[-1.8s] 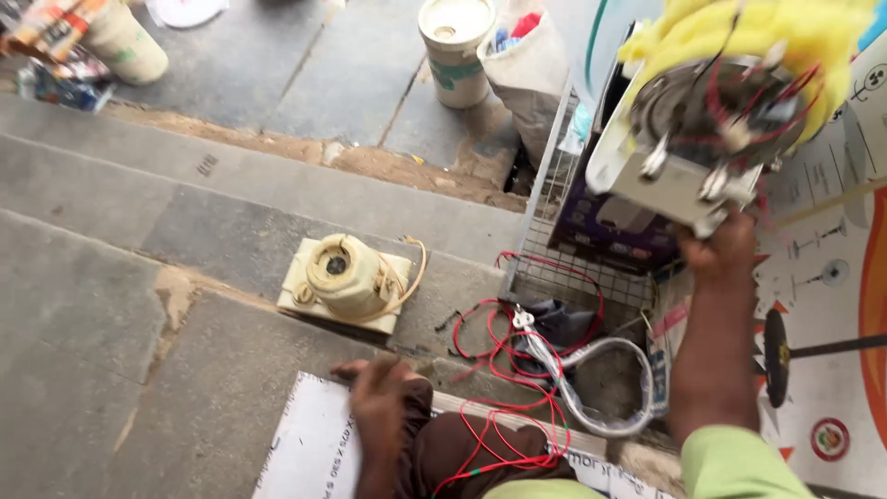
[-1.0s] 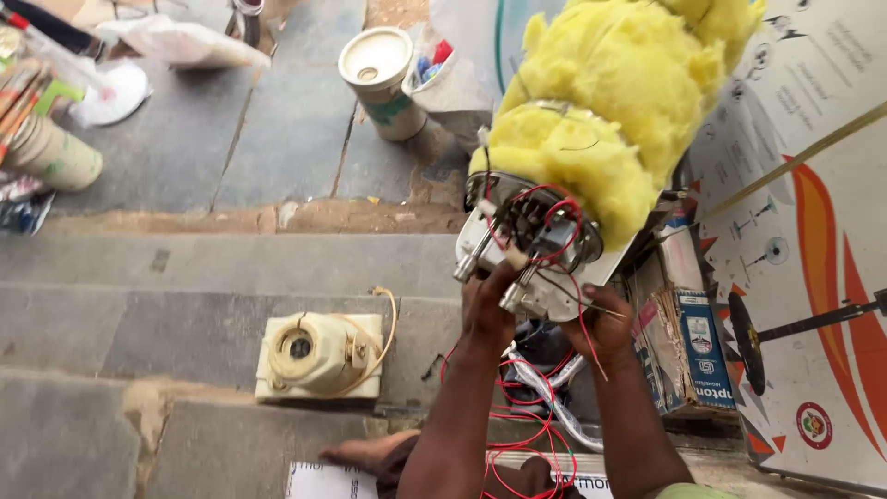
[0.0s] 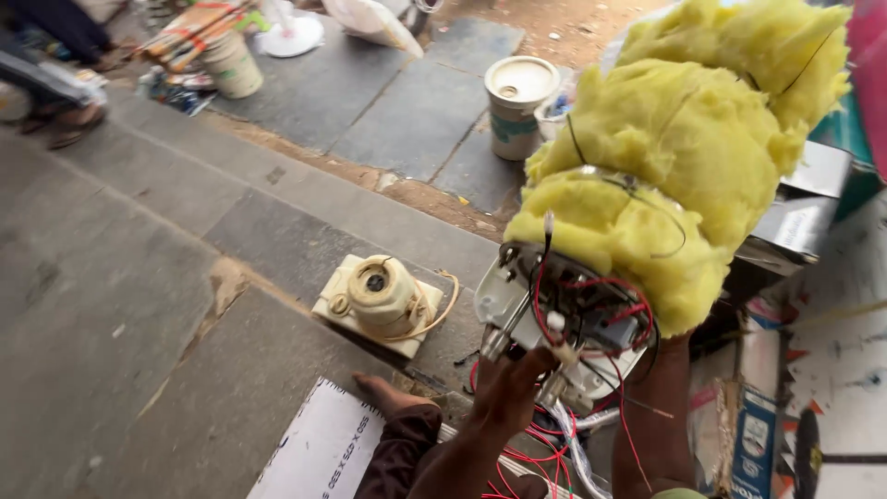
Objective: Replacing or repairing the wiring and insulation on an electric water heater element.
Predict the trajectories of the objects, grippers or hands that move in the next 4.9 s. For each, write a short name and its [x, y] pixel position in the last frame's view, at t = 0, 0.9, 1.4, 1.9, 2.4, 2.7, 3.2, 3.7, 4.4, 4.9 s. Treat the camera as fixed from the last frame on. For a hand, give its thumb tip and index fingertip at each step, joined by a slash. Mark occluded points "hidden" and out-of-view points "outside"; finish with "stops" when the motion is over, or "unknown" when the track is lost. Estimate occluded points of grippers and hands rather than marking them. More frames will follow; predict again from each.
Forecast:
water heater tank with yellow insulation: [651, 194] [326, 437] outside [321, 489] [311, 497] stops
left hand: [551, 364]/[556, 359] outside outside outside outside outside outside outside outside outside
right hand: [639, 250]/[617, 224] [398, 397]/[376, 406] [385, 441]/[373, 443] [388, 396]/[392, 397] [398, 362]/[401, 398] [392, 401]/[389, 403] [452, 401]/[451, 399] [484, 395]/[479, 389] [505, 412]/[502, 408] [515, 396]/[511, 392]

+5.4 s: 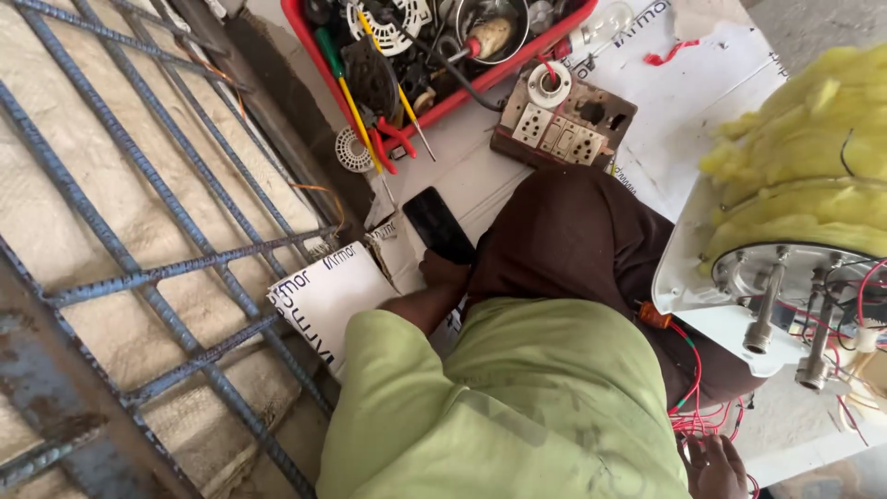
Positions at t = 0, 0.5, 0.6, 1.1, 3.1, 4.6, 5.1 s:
left hand: [472, 253]/[436, 254] [470, 267]/[451, 272] [475, 262]/[460, 267] [620, 234]/[621, 218] outside [796, 487]/[785, 491] [701, 404]/[707, 409]
right hand: [717, 441]/[719, 436] outside outside outside outside outside/[718, 491] [740, 439]/[707, 441]

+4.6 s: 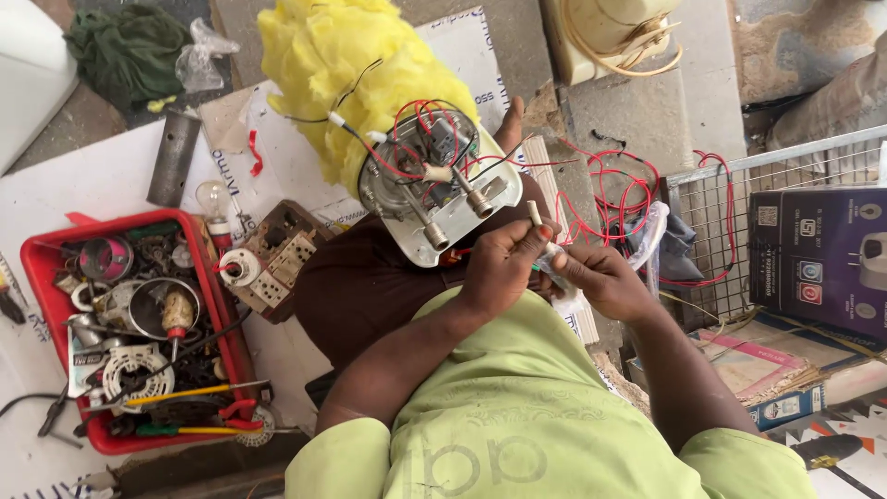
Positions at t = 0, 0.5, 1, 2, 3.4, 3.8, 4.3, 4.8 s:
white power cord in clear plastic sleeve: [631, 256] [623, 281] [610, 291] [604, 296] [581, 304] [602, 290] stops
left hand: [544, 231]/[556, 232] [500, 238]/[511, 229] [498, 221]/[511, 216] [502, 232]/[505, 203] [485, 230]/[490, 231] [494, 218]/[505, 219] [504, 213]/[510, 213] [508, 210]/[510, 210]
right hand: [560, 259]/[549, 279] [523, 231]/[521, 255] [508, 207]/[513, 209] [505, 215]/[509, 206] [530, 190]/[523, 188] [505, 221]/[513, 212] [518, 247]/[523, 230] [529, 260]/[528, 260]

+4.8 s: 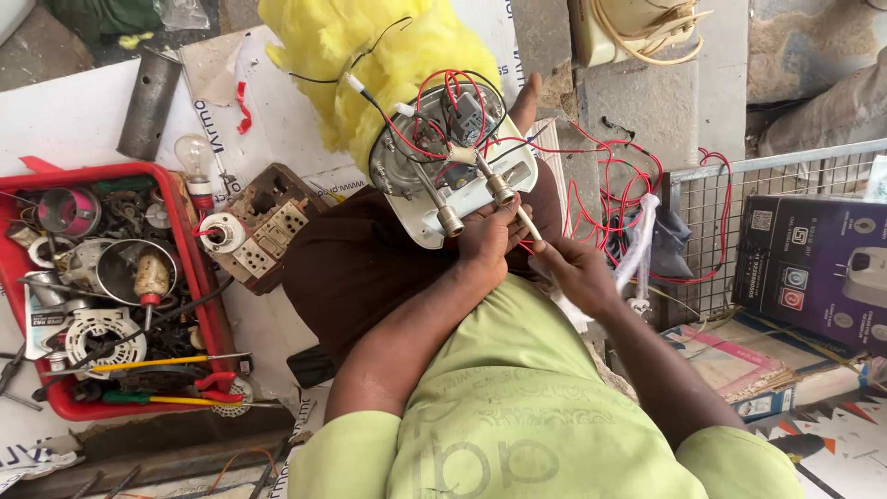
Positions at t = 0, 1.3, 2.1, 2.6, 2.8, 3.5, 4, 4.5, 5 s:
water heater tank with yellow insulation: [398, 86] [386, 63] [386, 63] [386, 63] [386, 63] [399, 66] [390, 69] stops
white power cord in clear plastic sleeve: [610, 288] [568, 287] [558, 286] [564, 281] [563, 282] [563, 290] [562, 296] [563, 293] [560, 271]
left hand: [515, 199]/[517, 198] [504, 214]/[508, 225] [499, 203]/[500, 211] [502, 204]/[502, 209] [498, 206]/[499, 213] [510, 219]/[508, 221] [509, 221]/[509, 222] [451, 223]/[432, 213] [448, 226]/[444, 222]
right hand: [535, 254]/[533, 253] [526, 150]/[518, 139] [499, 155]/[486, 145] [492, 155]/[484, 144] [500, 148]/[495, 143] [480, 147]/[536, 96] [500, 149]/[505, 142] [517, 165]/[506, 149] [549, 89]/[572, 82]

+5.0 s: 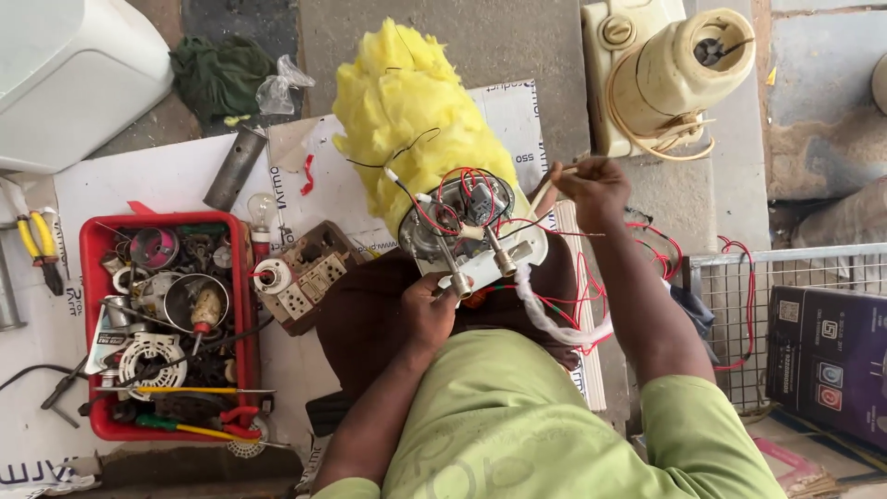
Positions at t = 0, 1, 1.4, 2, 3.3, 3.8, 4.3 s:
white power cord in clear plastic sleeve: [568, 334] [565, 331] [561, 331] [566, 330] [700, 358] [553, 315] [477, 274]
left hand: [465, 283]/[462, 279] [471, 311]/[467, 307] [504, 288]/[500, 294] [522, 279]/[513, 279] [610, 416]/[613, 387] [490, 347]/[485, 313] [330, 293]/[329, 274]
right hand: [560, 173]/[579, 168] [592, 200]/[595, 193] [584, 207]/[586, 208] [576, 203]/[580, 198] [746, 399]/[714, 385] [628, 319]/[619, 308] [590, 299]/[561, 259]

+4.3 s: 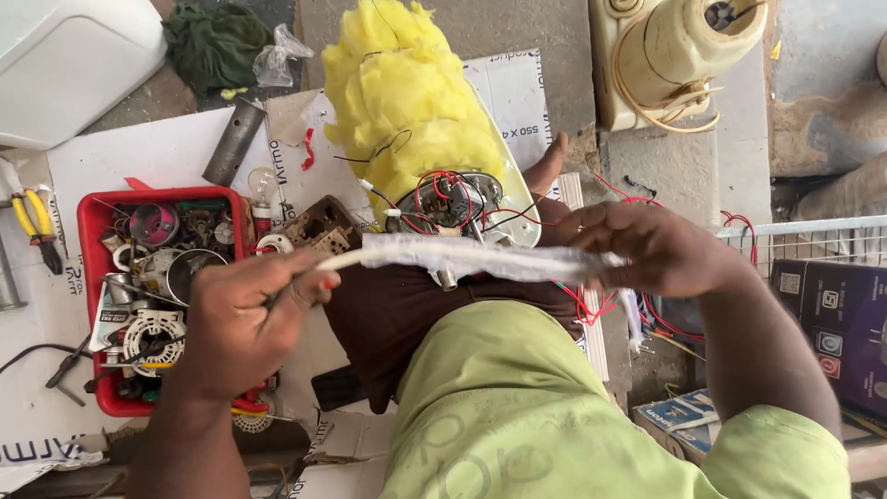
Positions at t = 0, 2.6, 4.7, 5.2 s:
white power cord in clear plastic sleeve: [478, 258] [416, 301] hidden [432, 304]
right hand: [594, 283]/[564, 242] [711, 271]/[726, 239] unknown

